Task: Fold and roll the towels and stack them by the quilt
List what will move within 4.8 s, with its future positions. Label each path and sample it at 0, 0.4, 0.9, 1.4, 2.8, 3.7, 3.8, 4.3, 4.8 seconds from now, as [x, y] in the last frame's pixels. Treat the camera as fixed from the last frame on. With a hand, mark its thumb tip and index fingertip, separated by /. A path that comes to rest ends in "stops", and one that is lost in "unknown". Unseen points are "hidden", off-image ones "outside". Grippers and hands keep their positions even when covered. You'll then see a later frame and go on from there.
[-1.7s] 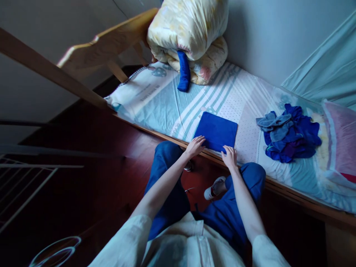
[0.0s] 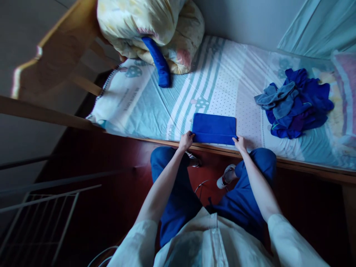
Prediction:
left hand: [193, 134]/[193, 135] [192, 134]/[193, 134] [193, 135]/[193, 134] [198, 139]/[199, 132] [191, 143]/[199, 136] [192, 135]/[192, 133] [192, 136]/[192, 133] [191, 136]/[192, 131] [195, 143]/[202, 133]
right hand: [232, 138]/[233, 139] [232, 138]/[233, 140] [232, 138]/[233, 140] [231, 140]/[228, 134] [234, 144]/[230, 139] [231, 138]/[233, 139] [231, 138]/[233, 139] [233, 138]/[234, 136] [229, 144]/[226, 135]

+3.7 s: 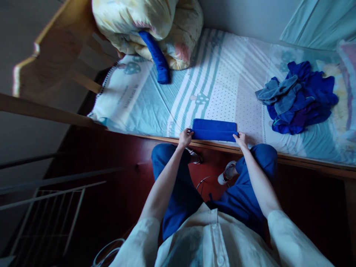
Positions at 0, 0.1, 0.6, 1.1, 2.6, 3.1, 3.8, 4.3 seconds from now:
royal blue towel: [215, 130] [215, 130] [215, 130] [214, 130] [215, 128] [218, 129] [220, 121] [178, 61]
left hand: [193, 132]/[192, 130] [192, 132]/[192, 130] [192, 132]/[192, 128] [196, 139]/[202, 130] [193, 126]/[192, 123] [203, 130]/[205, 120] [204, 130]/[207, 121] [184, 91]/[179, 84]
right hand: [232, 134]/[234, 135] [232, 134]/[233, 135] [234, 134]/[235, 132] [230, 141]/[227, 131] [233, 130]/[235, 127] [232, 132]/[235, 135] [218, 112]/[220, 114] [163, 60]/[173, 56]

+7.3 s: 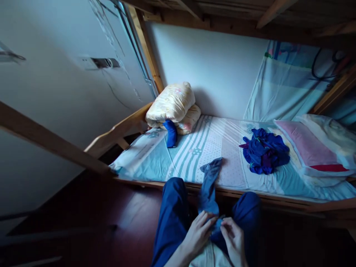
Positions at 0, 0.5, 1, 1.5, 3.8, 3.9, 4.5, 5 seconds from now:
gray-blue towel: [209, 193] [210, 201] [209, 205] [210, 223] [127, 218] [126, 218] [188, 176] [191, 190]
left hand: [210, 227]/[219, 220] [222, 242]/[222, 235] [221, 262]/[212, 252] [192, 250]/[188, 256] unknown
right hand: [220, 226]/[218, 226] [231, 243]/[229, 253] [228, 237]/[225, 241] [225, 245]/[226, 253] [261, 222]/[258, 218] [265, 214]/[261, 209] [266, 171]/[264, 172] [261, 177]/[262, 178]

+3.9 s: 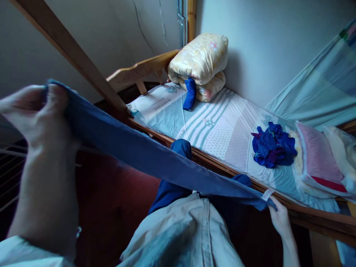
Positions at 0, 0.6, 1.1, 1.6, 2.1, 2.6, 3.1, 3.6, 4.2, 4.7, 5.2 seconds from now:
gray-blue towel: [153, 158] [215, 145] [211, 157] [216, 125] [214, 121] [212, 133] [213, 139] [212, 134] stops
left hand: [46, 88]/[52, 94] [136, 91]/[135, 93] [149, 109]/[150, 111] [174, 88]/[174, 90] [172, 111]/[173, 113] [170, 130]/[170, 132] [167, 137]/[169, 138] [201, 137]/[202, 132] [198, 142]/[201, 134] [198, 142]/[201, 134] [197, 139]/[199, 134]
right hand: [266, 199]/[262, 194] [286, 167]/[281, 167] [277, 170]/[273, 171] [271, 136]/[268, 136] [250, 147]/[248, 146] [242, 162]/[240, 161] [243, 171]/[240, 169] [212, 138]/[214, 132] [212, 142]/[215, 137] [238, 155]/[242, 150] [239, 155]/[243, 150]

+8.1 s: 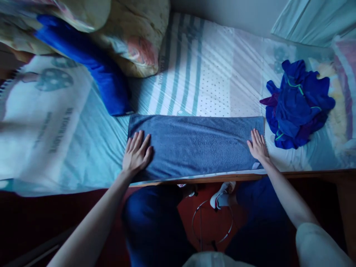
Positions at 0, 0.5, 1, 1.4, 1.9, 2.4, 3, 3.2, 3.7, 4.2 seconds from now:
gray-blue towel: [197, 146] [197, 146] [197, 146] [197, 146] [197, 146] [197, 146] [184, 148] [181, 149] [189, 174] hidden
left hand: [150, 147]/[149, 134] [135, 167]/[133, 152] [139, 163]/[138, 149] [137, 163]/[138, 150] [196, 158]/[197, 157] [213, 176]/[213, 178] [208, 169]/[209, 173] [207, 171]/[210, 175] [200, 198]/[202, 198] unknown
right hand: [248, 140]/[251, 129] [238, 158]/[237, 152] [208, 166]/[208, 164] [203, 167]/[205, 172] [204, 169]/[207, 174] [212, 157]/[214, 159] [207, 118]/[207, 116] [207, 117]/[208, 117] [215, 118]/[221, 112] outside

